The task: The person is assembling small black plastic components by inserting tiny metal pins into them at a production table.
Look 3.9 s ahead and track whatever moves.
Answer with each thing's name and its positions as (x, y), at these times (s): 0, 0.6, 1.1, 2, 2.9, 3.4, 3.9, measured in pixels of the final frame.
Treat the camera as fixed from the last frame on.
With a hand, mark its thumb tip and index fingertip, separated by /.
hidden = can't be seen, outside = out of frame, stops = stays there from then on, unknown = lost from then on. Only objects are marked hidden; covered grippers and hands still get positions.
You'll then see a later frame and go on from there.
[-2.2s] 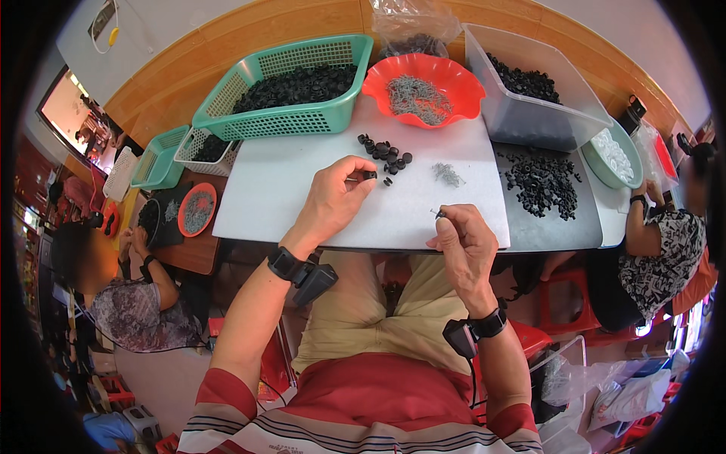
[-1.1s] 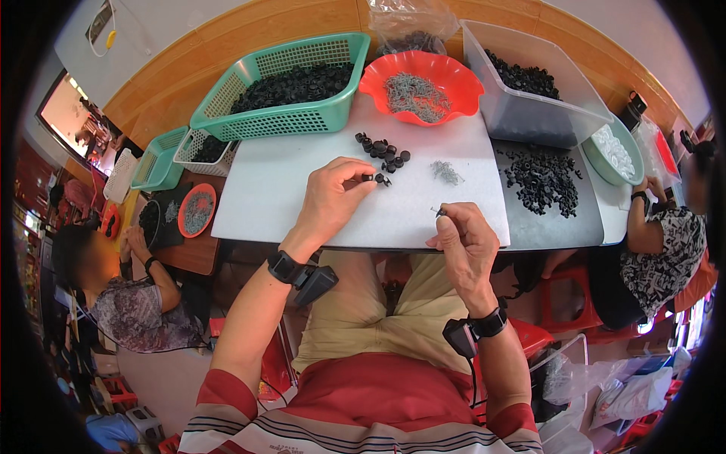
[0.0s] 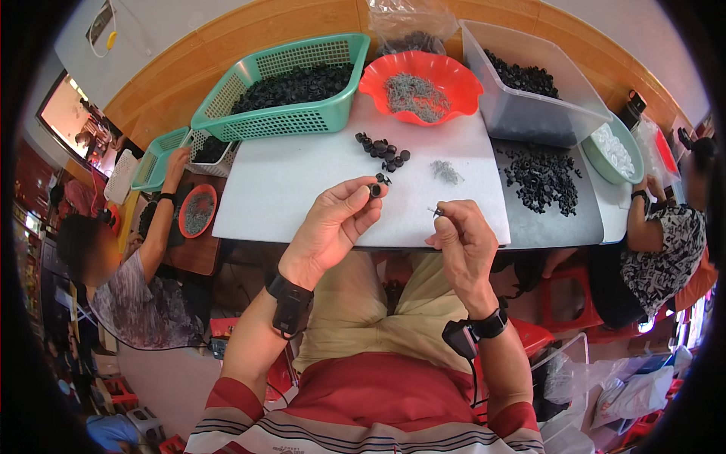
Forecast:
black round plastic cap: (374, 191) (387, 200) (393, 208) (400, 211) (402, 213) (403, 216) (407, 219)
small black part with pin: (438, 212) (409, 210) (401, 209) (406, 214) (406, 215) hidden hidden
left hand: (360, 189)/(372, 179) (370, 196)/(384, 188) (377, 203)/(391, 195) (384, 209)/(396, 200) (387, 210)/(400, 204) (388, 211)/(401, 206) (397, 219)/(406, 213)
right hand: (437, 220)/(437, 208) (407, 220)/(412, 203) (400, 217)/(403, 202) (402, 223)/(407, 208) (406, 223)/(410, 211) (408, 224)/(411, 212) (413, 226)/(415, 216)

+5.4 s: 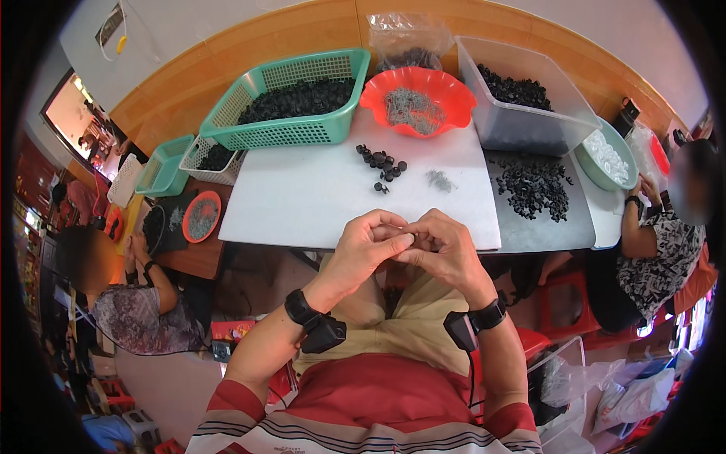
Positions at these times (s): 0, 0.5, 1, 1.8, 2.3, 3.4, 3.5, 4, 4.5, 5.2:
black round plastic cap: hidden (373, 200) (370, 201) (370, 202) (370, 203) (380, 206) (380, 207) (374, 198) (297, 108) hidden
left hand: (407, 236)/(407, 225) (376, 204)/(376, 198) (372, 203)/(372, 198) (373, 205)/(372, 200) (374, 206)/(373, 199) (383, 209)/(383, 202) (383, 210)/(383, 202) (378, 203)/(377, 195) (299, 112)/(298, 101) (379, 196)/(381, 181)
right hand: (402, 255)/(405, 232) (402, 248)/(408, 221) (405, 244)/(409, 223) (407, 243)/(410, 225) (408, 243)/(412, 225) (421, 241)/(422, 225) (421, 239)/(423, 225) (422, 238)/(424, 225) (419, 241)/(420, 226) (415, 242)/(418, 225)

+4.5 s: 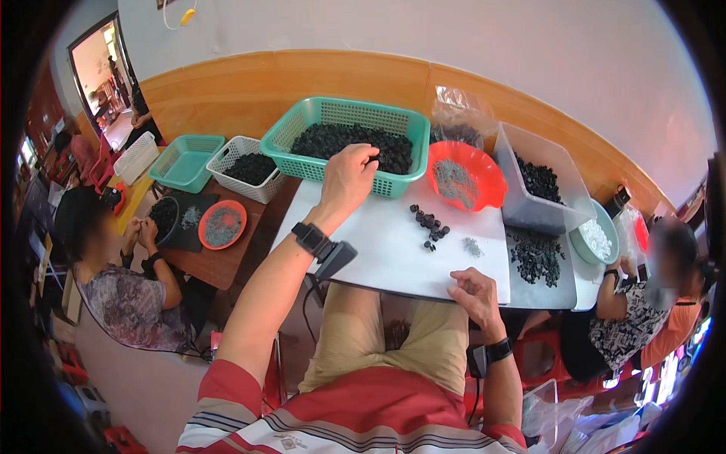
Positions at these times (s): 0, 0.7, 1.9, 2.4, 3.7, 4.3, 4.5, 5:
small black plastic disc: (428, 244) (428, 243) (422, 242) (422, 241) (431, 250) (432, 254) (433, 254) (443, 254)
tiny metal pin: hidden hidden hidden (475, 251) (439, 255) (435, 255) hidden hidden
left hand: (375, 163)/(375, 153) (423, 250)/(426, 237) (415, 246)/(417, 239) (415, 246)/(418, 240) (428, 259)/(429, 240) (428, 263)/(434, 246) (427, 261)/(433, 247) (433, 255)/(438, 247)
right hand: (449, 290)/(451, 279) (448, 290)/(450, 278) (484, 260)/(486, 247) (480, 257)/(480, 249) (446, 257)/(454, 253) (437, 258)/(444, 253) (436, 256)/(441, 253) (439, 262)/(443, 249)

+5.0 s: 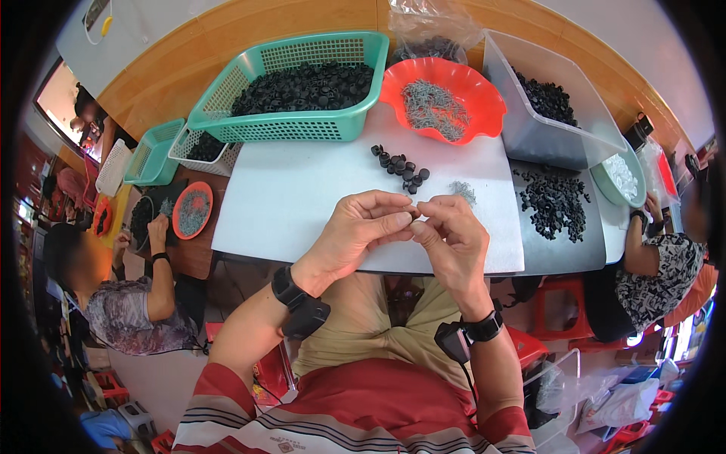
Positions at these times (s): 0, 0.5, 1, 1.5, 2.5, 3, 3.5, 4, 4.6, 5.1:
small black plastic disc: (414, 216) (414, 218) (423, 220) (441, 216) (449, 213) (455, 211) (460, 210) (463, 213) (457, 217) (448, 220)
tiny metal pin: hidden hidden hidden (433, 212) (441, 209) (448, 208) (454, 205) (455, 207) (450, 213) (441, 219)
black round plastic cap: hidden hidden hidden hidden hidden (421, 186) (449, 223) (449, 230) (432, 214) (431, 215)
left hand: (403, 216)/(410, 203) (399, 215)/(409, 206) (408, 219)/(418, 209) (408, 200)/(406, 186) (413, 186)/(408, 183) (421, 194)/(417, 188) (445, 218)/(453, 213) (439, 226)/(449, 216) (419, 214)/(427, 199) (416, 212)/(425, 202)
right hand: (414, 225)/(416, 206) (413, 232)/(418, 211) (421, 228)/(426, 212) (435, 225)/(446, 211) (444, 222)/(451, 210) (452, 220)/(455, 210) (455, 217)/(462, 206) (458, 219)/(462, 208) (454, 225)/(456, 214) (443, 229)/(449, 218)

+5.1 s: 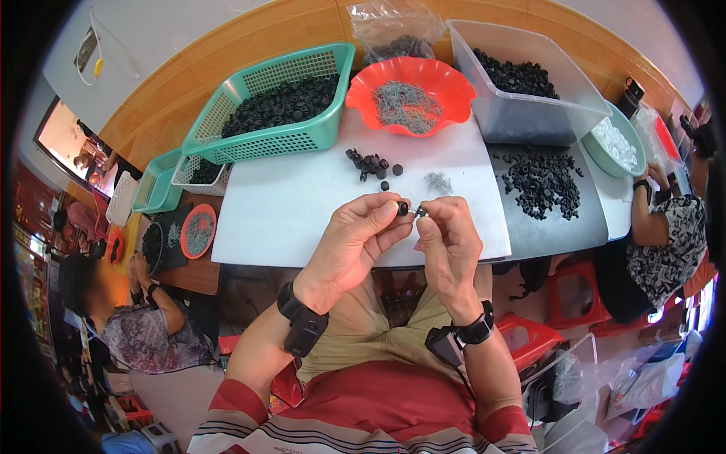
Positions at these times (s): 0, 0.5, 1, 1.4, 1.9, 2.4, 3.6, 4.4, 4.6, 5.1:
black round plastic cap: (403, 208) (403, 210) (407, 214) (410, 217) (413, 220) (414, 222) (421, 237) (397, 238) (376, 218) (356, 203)
left hand: (386, 206)/(396, 196) (387, 206)/(397, 197) (392, 212)/(400, 202) (397, 216)/(405, 207) (401, 219)/(409, 211) (402, 222)/(411, 213) (408, 238)/(415, 227) (392, 244)/(395, 229) (370, 225)/(375, 212) (362, 213)/(359, 196)
right hand: (417, 220)/(422, 209) (411, 224)/(417, 208) (411, 225)/(415, 207) (416, 226)/(419, 209) (419, 227)/(422, 211) (418, 230)/(422, 214) (416, 245)/(419, 220) (408, 255)/(411, 236) (428, 234)/(432, 215) (433, 229)/(434, 215)

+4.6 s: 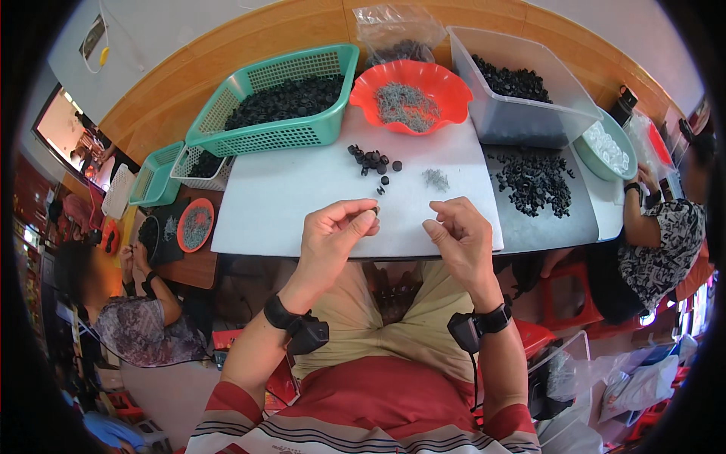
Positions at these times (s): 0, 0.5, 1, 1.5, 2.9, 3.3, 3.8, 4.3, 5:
black round plastic cap: (375, 210) (356, 197) (365, 202) (372, 206) (274, 104) hidden hidden hidden hidden
left hand: (370, 217)/(375, 205) (362, 206)/(359, 190) (369, 212)/(367, 197) (375, 215)/(373, 200) (278, 110)/(274, 97) (317, 145)/(314, 133) (361, 170)/(368, 153) (366, 180)/(368, 170) (366, 182)/(367, 168)
right hand: (425, 227)/(429, 209) (430, 223)/(431, 210) (433, 219)/(436, 210) (439, 217)/(441, 210) (443, 223)/(443, 216) (442, 224)/(442, 217) (434, 227)/(436, 218) (432, 229)/(433, 218) (408, 195)/(399, 180)

